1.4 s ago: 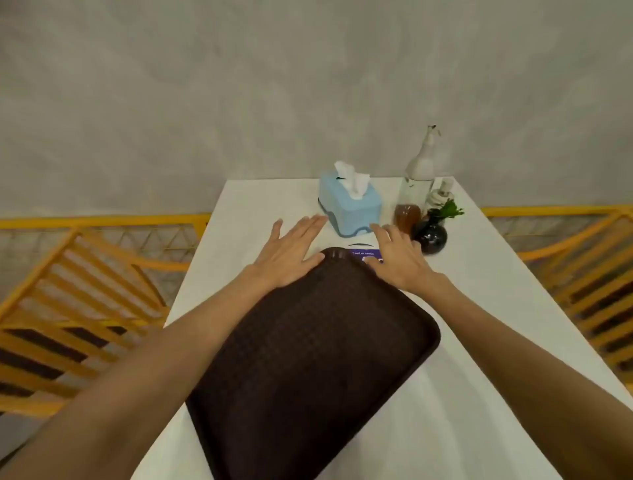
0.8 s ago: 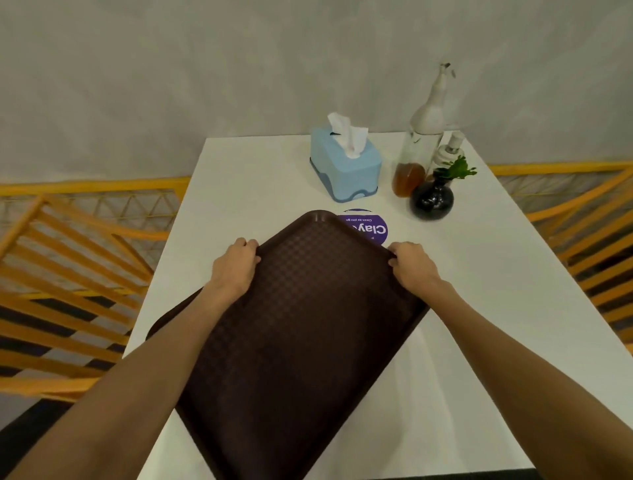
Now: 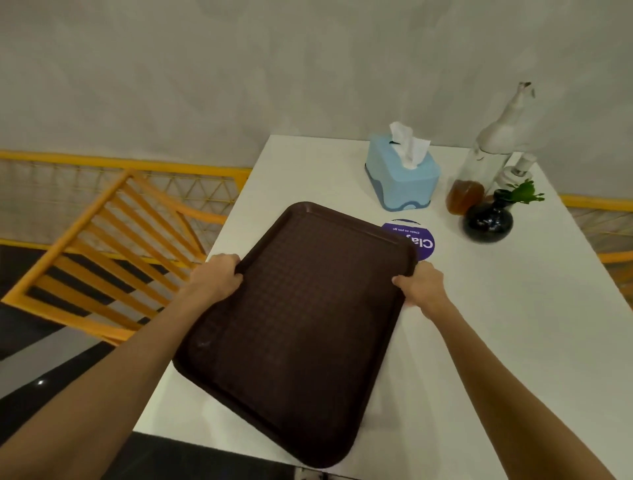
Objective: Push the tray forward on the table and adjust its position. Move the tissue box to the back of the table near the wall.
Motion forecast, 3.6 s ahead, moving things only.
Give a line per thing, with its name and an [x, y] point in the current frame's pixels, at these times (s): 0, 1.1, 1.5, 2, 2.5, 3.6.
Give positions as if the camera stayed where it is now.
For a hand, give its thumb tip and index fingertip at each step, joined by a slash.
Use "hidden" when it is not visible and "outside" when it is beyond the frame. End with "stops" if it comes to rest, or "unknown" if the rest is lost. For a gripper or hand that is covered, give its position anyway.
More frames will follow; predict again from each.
dark brown plastic tray: [305, 319] [299, 266] [305, 270] [296, 268] stops
light blue tissue box: [403, 172] [403, 172] [403, 172] [403, 172] [402, 172] [306, 137]
left hand: [239, 272]/[235, 263] [223, 246]/[214, 244] [227, 247]/[214, 253] [341, 152]/[339, 149] [381, 135]/[365, 134] [286, 119]/[278, 130]
right hand: [396, 276]/[410, 273] [356, 224]/[367, 212] [361, 227]/[371, 214] [403, 186]/[424, 183] [398, 173]/[436, 177] [318, 128]/[333, 122]

